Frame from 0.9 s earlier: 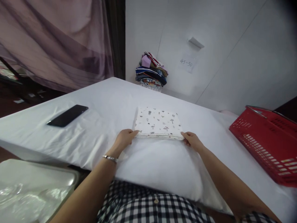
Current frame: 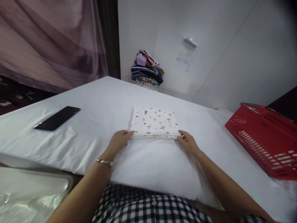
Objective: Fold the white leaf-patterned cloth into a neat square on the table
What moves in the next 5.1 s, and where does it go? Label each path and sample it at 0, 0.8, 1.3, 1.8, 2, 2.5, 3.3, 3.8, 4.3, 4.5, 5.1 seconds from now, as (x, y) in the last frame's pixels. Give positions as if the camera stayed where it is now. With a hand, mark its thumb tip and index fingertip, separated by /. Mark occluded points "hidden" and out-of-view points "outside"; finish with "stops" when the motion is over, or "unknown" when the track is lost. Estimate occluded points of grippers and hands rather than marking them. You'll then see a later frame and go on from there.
left hand: (134, 132)/(130, 139) (134, 132)/(130, 140) (134, 132)/(130, 140) (134, 132)/(129, 140) (134, 132)/(129, 140) (134, 132)/(129, 140) (134, 132)/(130, 140) (135, 133)/(130, 140) (134, 134)/(129, 141) (134, 133)/(129, 137) (148, 126)/(142, 118)
right hand: (179, 137)/(178, 131) (180, 134)/(178, 131) (180, 136)/(179, 132) (183, 134)/(180, 135) (184, 136)/(181, 136) (184, 137)/(181, 138) (180, 136)/(180, 134) (179, 136)/(176, 132) (160, 135)/(162, 126) (160, 135)/(162, 126) (159, 127)/(161, 120)

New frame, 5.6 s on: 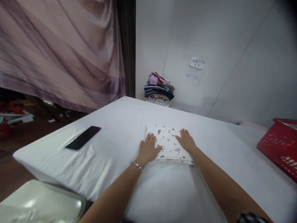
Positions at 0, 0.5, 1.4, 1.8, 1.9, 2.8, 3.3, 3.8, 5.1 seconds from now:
white leaf-patterned cloth: (168, 143) (168, 143) (167, 144) (169, 143) (169, 144) (170, 145) (174, 152) (175, 152) (182, 153)
right hand: (177, 137)/(181, 131) (176, 137)/(180, 131) (171, 133)/(174, 128) (178, 132)/(180, 127) (183, 135)/(185, 131) (189, 144)/(185, 147) (195, 155)/(190, 154) (196, 156)/(192, 151) (200, 149)/(199, 148)

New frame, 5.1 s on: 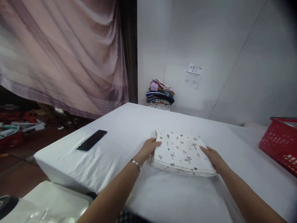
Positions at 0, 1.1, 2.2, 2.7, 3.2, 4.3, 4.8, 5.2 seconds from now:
white leaf-patterned cloth: (181, 152) (173, 154) (173, 158) (171, 159) stops
left hand: (162, 143)/(161, 141) (149, 142)/(148, 143) (147, 142)/(146, 139) (152, 145)/(148, 143) (154, 143)/(147, 139) unknown
right hand: (199, 148)/(199, 148) (196, 146)/(197, 143) (183, 145)/(184, 146) (184, 149)/(184, 150) (183, 146)/(181, 147) stops

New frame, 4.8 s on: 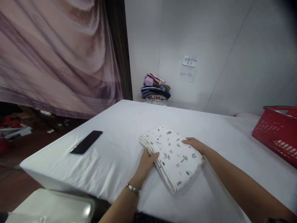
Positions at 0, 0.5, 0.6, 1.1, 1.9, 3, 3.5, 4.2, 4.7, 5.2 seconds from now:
white leaf-patterned cloth: (172, 154) (172, 154) (171, 154) (171, 154) (173, 154) (164, 155) (162, 140) (169, 152) (172, 149) (173, 150)
left hand: (159, 153)/(155, 148) (159, 153)/(155, 148) (159, 153)/(155, 147) (160, 152)/(153, 146) (160, 151)/(154, 145) (159, 151)/(152, 140) unknown
right hand: (182, 141)/(181, 142) (182, 141)/(181, 142) (182, 141)/(181, 142) (182, 139)/(180, 142) (181, 140)/(178, 138) (166, 148)/(167, 142) (164, 152)/(168, 142) (177, 138)/(176, 138) (182, 137)/(180, 133) (182, 139)/(183, 138)

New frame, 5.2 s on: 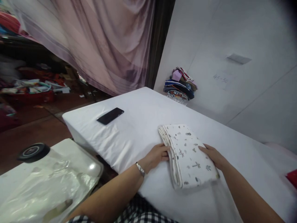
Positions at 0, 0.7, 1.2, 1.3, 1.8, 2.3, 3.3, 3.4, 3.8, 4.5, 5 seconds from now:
white leaf-patterned cloth: (187, 153) (185, 154) (184, 153) (184, 153) (184, 153) (182, 151) (177, 152) stops
left hand: (171, 147)/(174, 146) (171, 145)/(173, 146) (160, 135)/(169, 139) (158, 133)/(168, 137) (157, 130)/(165, 135) (167, 124)/(165, 125) (159, 126)/(159, 124) (160, 126)/(159, 124) (160, 127)/(159, 124) (159, 128)/(160, 131) (159, 127)/(160, 130)
right hand: (199, 146)/(198, 145) (196, 145)/(196, 140) (168, 162)/(170, 145) (168, 162)/(169, 145) (167, 170)/(168, 151) (161, 163)/(164, 146) (162, 126)/(165, 129) (162, 127)/(164, 129) stops

